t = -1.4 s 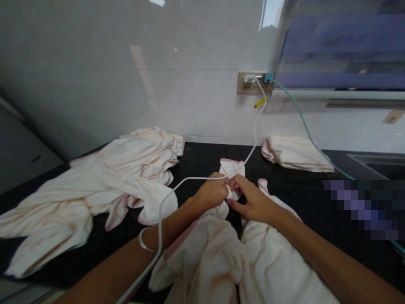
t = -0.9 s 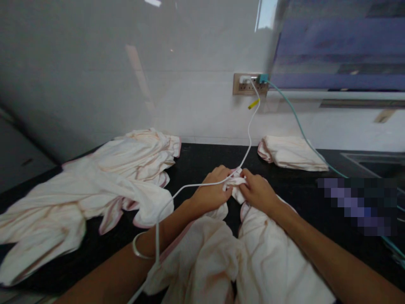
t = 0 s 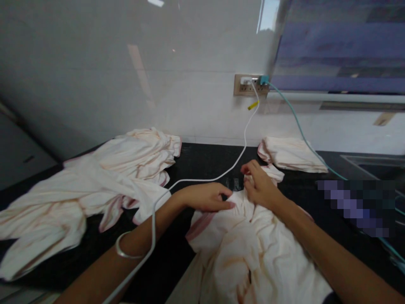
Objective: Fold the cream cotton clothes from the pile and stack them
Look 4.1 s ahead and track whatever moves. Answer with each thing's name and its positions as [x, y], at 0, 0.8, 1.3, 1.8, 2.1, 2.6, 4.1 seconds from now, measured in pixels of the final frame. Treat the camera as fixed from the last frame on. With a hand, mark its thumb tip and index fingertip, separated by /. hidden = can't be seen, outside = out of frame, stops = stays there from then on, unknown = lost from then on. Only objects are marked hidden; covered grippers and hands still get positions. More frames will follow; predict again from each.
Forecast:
cream long-sleeved shirt with pink trim: [250, 243] [246, 229] [250, 211] [250, 208] [245, 190] [246, 185] [228, 205]
left hand: [235, 209]/[226, 213] [235, 184]/[230, 160] [219, 181]/[223, 167] [215, 168]/[207, 172] [188, 155]/[181, 158] [216, 169]/[209, 177] [224, 180]/[224, 169]
right hand: [247, 181]/[240, 174] [234, 191]/[236, 188] [255, 170]/[257, 176] [251, 171]/[252, 173] [265, 160]/[268, 161] [261, 165]/[261, 165] outside/[183, 283]

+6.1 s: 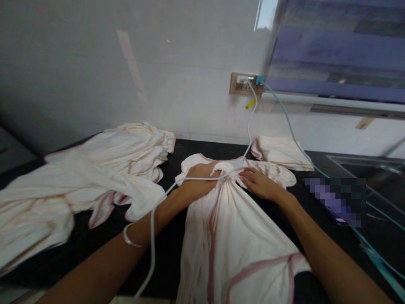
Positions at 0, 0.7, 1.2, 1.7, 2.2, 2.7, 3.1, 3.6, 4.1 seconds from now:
cream long-sleeved shirt with pink trim: [234, 232] [228, 227] [228, 224] [227, 222] stops
right hand: [240, 179]/[236, 180] [243, 185]/[241, 175] [251, 189]/[247, 182] [244, 175]/[243, 171] [238, 179]/[238, 170] [234, 182]/[235, 170] [230, 183]/[234, 169] [238, 174]/[237, 173] [242, 174]/[246, 172]

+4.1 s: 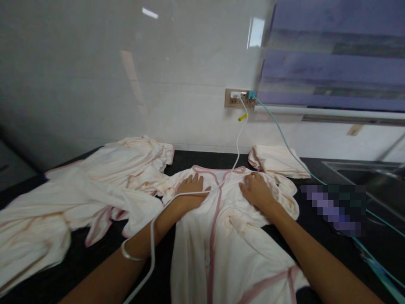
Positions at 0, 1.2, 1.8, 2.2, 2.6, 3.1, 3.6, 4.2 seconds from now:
cream long-sleeved shirt with pink trim: [225, 234] [227, 229] [225, 230] [228, 236] [228, 246] [232, 241] [228, 244] [229, 242]
left hand: [211, 187]/[204, 179] [215, 186]/[209, 172] [212, 182]/[212, 173] [239, 194]/[238, 184] [243, 197]/[238, 184] [243, 197]/[239, 183] [242, 199]/[238, 185] [241, 207]/[236, 192]
right hand: [241, 184]/[245, 181] [233, 186]/[233, 174] [235, 183]/[234, 173] [249, 180]/[253, 167] [257, 276]/[251, 242] unknown

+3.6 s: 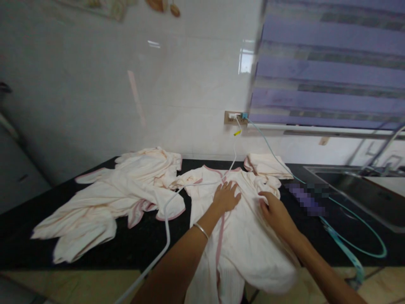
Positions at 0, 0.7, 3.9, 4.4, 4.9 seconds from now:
cream long-sleeved shirt with pink trim: [232, 228] [232, 228] [216, 231] [223, 226] [219, 222]
left hand: [241, 195]/[237, 185] [241, 200]/[236, 190] [150, 247]/[145, 251] [219, 185]/[210, 181] unknown

